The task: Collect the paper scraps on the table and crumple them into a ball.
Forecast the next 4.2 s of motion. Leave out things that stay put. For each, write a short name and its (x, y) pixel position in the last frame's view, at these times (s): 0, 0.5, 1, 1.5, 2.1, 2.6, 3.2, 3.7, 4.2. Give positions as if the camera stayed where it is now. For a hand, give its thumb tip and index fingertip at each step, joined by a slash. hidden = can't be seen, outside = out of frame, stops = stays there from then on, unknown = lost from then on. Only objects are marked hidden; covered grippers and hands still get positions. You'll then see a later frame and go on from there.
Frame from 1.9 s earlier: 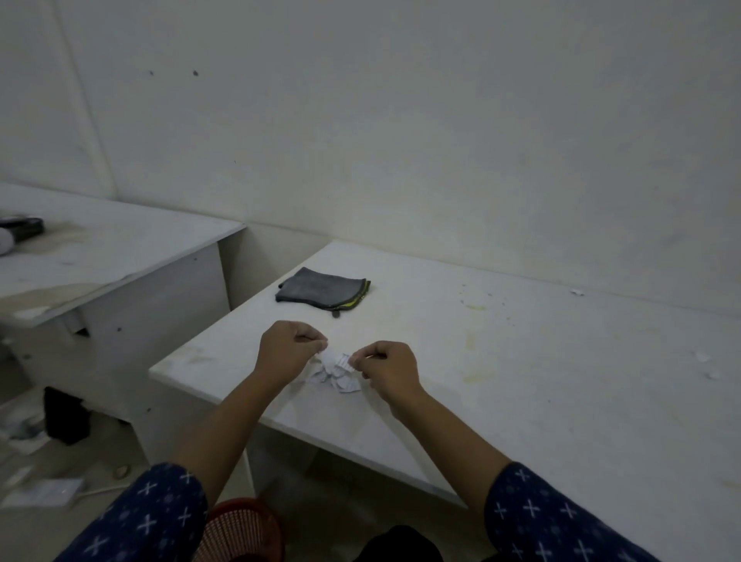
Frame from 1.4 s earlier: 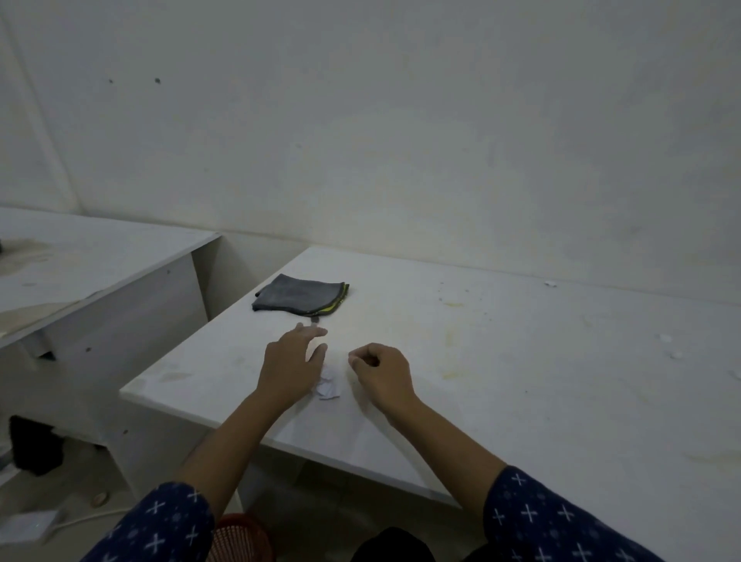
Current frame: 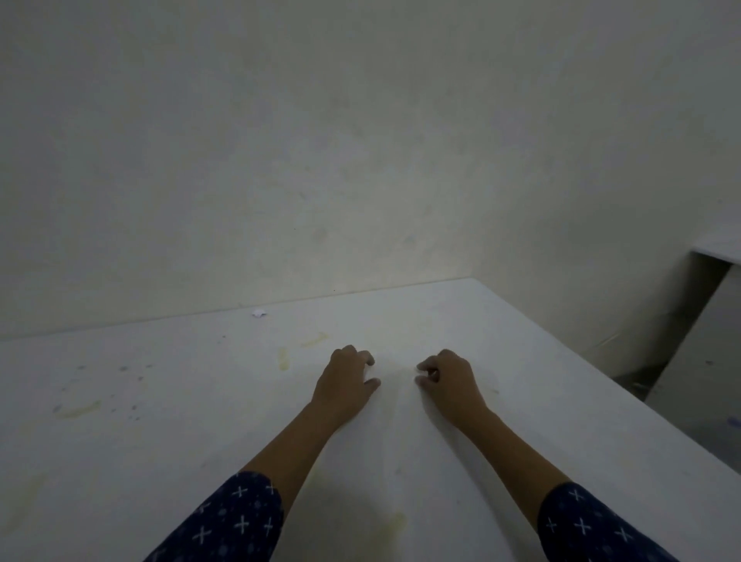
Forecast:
small white paper scrap: (358, 350) (358, 350) (358, 350) (358, 350) (358, 350) (358, 350) (358, 350) (358, 350) (334, 341)
small white paper scrap: (421, 373) (407, 386) outside hidden hidden hidden hidden hidden hidden
left hand: (375, 378)/(370, 364) (330, 380)/(353, 381) (154, 456)/(180, 455) outside outside outside (121, 478)/(134, 423) (262, 363)/(263, 340) (253, 317)/(255, 310)
right hand: (420, 374)/(420, 369) (407, 391)/(401, 381) (240, 460)/(238, 464) outside outside outside (161, 462)/(203, 399) (358, 347)/(356, 334) (333, 344)/(332, 327)

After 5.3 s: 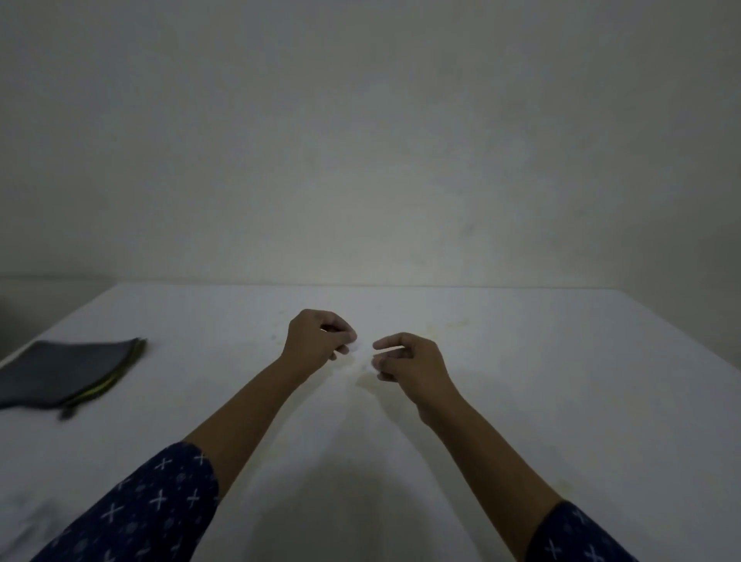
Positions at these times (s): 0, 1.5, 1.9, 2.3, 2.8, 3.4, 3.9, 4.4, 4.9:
left hand: (347, 340)/(345, 341) (36, 485)/(60, 443) (211, 497)/(211, 439) (206, 515)/(214, 440) (207, 516)/(214, 441) (205, 516)/(213, 441) (204, 517)/(213, 442) (197, 522)/(208, 441) (198, 522)/(209, 442)
right hand: (373, 370)/(368, 357) (135, 468)/(129, 474) (301, 419)/(299, 418) (269, 440)/(279, 432) (271, 452)/(279, 444) (273, 450)/(282, 449) (270, 449)/(275, 455) (270, 426)/(270, 432) (266, 457)/(274, 459)

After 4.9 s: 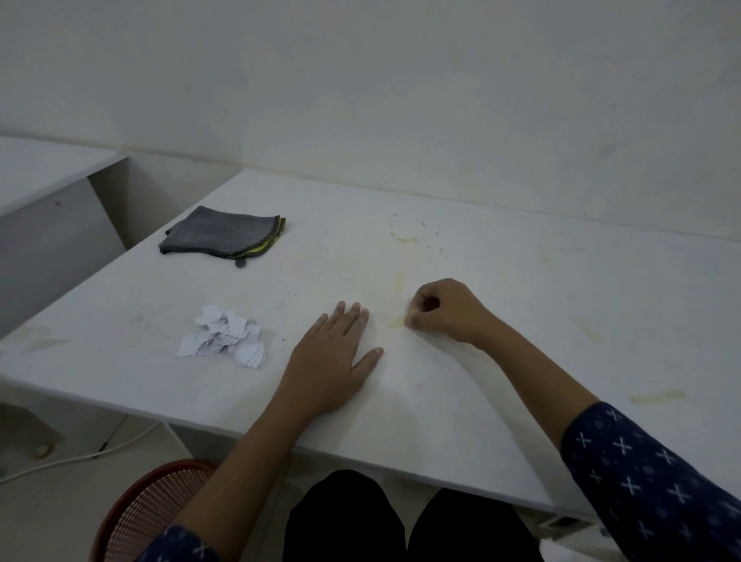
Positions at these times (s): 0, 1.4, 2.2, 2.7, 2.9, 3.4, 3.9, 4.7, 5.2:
yellowish tape strip: (398, 322) (241, 330) (249, 358) (262, 351) (268, 349) (268, 349) (268, 349) hidden hidden
yellowish tape strip: (398, 282) (398, 282) (398, 282) (398, 282) (398, 282) (401, 282) (374, 276) (283, 322) (262, 348)
left hand: (377, 349)/(366, 301) (232, 334)/(237, 326) (236, 361)/(230, 360) (340, 330)/(334, 308) (381, 334)/(360, 290) (382, 337)/(361, 293) (382, 334)/(360, 292) (269, 334)/(268, 327) (250, 345)/(249, 342)
right hand: (411, 321)/(419, 323) (249, 328)/(243, 319) (262, 352)/(266, 335) (354, 297)/(343, 294) (409, 275)/(402, 271) (398, 274)/(404, 272) (386, 261)/(385, 264) (284, 321)/(286, 318) (264, 339)/(270, 332)

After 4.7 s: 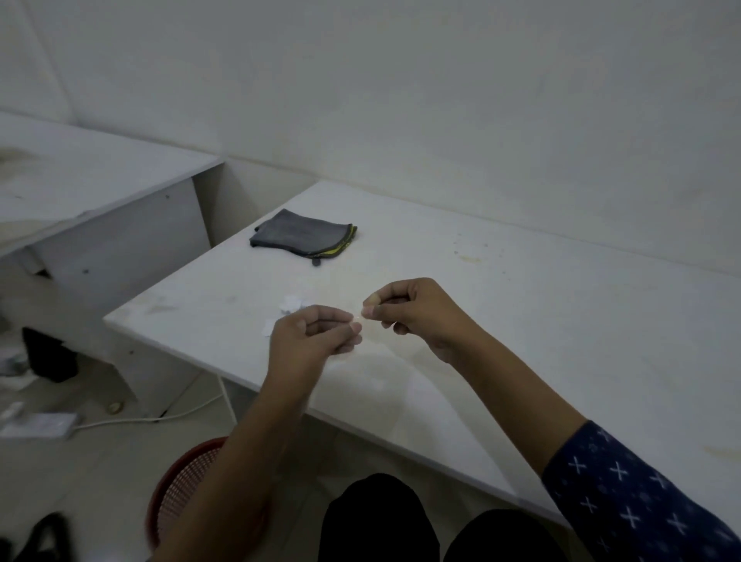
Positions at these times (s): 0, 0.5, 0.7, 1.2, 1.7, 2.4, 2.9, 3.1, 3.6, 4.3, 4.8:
yellowish tape strip: (360, 317) (333, 339) (332, 344) hidden hidden hidden hidden hidden hidden hidden hidden
yellowish tape strip: (469, 258) (469, 258) (469, 258) (469, 258) (469, 258) (469, 258) (480, 259) (496, 239) (455, 245) (348, 318) (330, 341)
left hand: (350, 325)/(349, 320) (328, 334)/(327, 331) (330, 342)/(325, 341) (359, 311)/(354, 317) (423, 266)/(436, 269) (462, 257)/(466, 260) (472, 254)/(476, 253) (487, 229)/(489, 226) (438, 257)/(441, 252) (341, 320)/(345, 314) (320, 339)/(327, 335)
right hand: (363, 316)/(364, 314) (338, 331)/(343, 326) (338, 340)/(343, 332) (371, 304)/(374, 312) (464, 292)/(478, 270) (469, 291)/(477, 268) (468, 290)/(476, 269) (466, 291)/(477, 270) (470, 287)/(473, 272) (351, 309)/(349, 310) (332, 340)/(338, 340)

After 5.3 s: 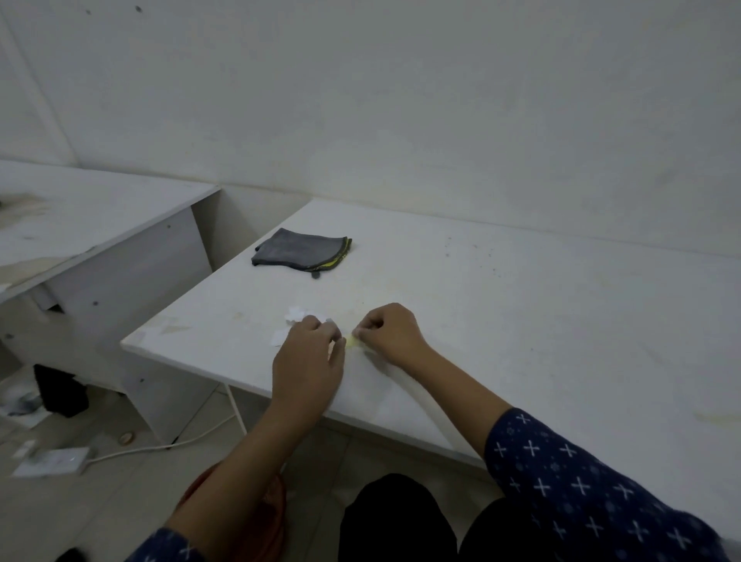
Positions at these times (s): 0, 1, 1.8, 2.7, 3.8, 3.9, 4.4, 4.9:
yellowish tape strip: (647, 349) (647, 349) (647, 349) (615, 314) (345, 323) (340, 325) (343, 346) hidden
left hand: (339, 341)/(338, 342) (625, 405)/(592, 354) (623, 406)/(593, 356) (571, 333)/(571, 330) (336, 316)/(338, 319) (332, 319)/(333, 322) (337, 335)/(328, 340) (335, 334)/(334, 328)
right hand: (356, 332)/(356, 338) (668, 334)/(648, 327) (672, 370)/(664, 357) (629, 316)/(624, 318) (354, 319)/(352, 326) (346, 320)/(347, 329) (342, 341)/(356, 340) (363, 323)/(362, 330)

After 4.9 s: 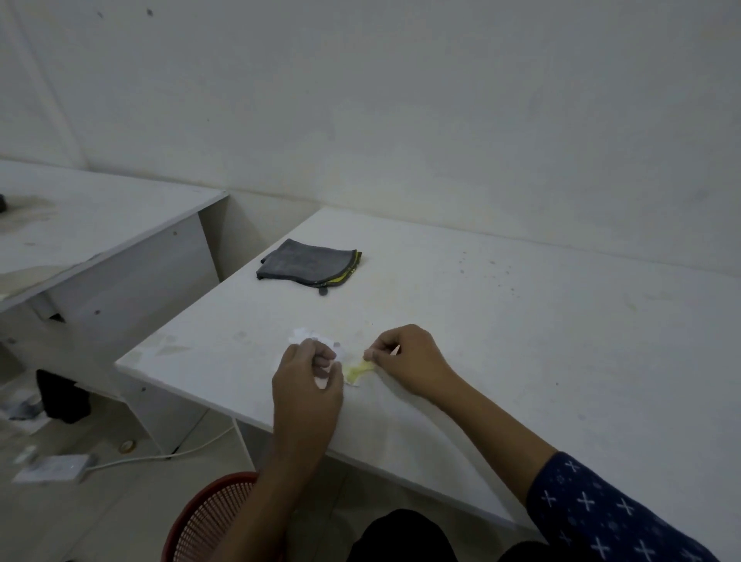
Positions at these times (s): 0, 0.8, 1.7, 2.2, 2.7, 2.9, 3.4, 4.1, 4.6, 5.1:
yellowish tape strip: outside outside outside outside outside (661, 428) (499, 389) (357, 363) (351, 370) hidden
left hand: (341, 362)/(340, 357) (692, 503)/(630, 407) (673, 496)/(628, 413) (673, 495)/(627, 412) (645, 417)/(623, 393) (659, 426)/(642, 404) (486, 380)/(488, 389) (344, 359)/(341, 357) (333, 366)/(328, 365) (396, 353)/(393, 347)
right hand: (372, 350)/(371, 356) outside outside outside (737, 452)/(732, 460) (655, 418)/(653, 435) (503, 363)/(499, 386) (369, 357)/(372, 357) (365, 366)/(366, 360) (445, 355)/(431, 343)

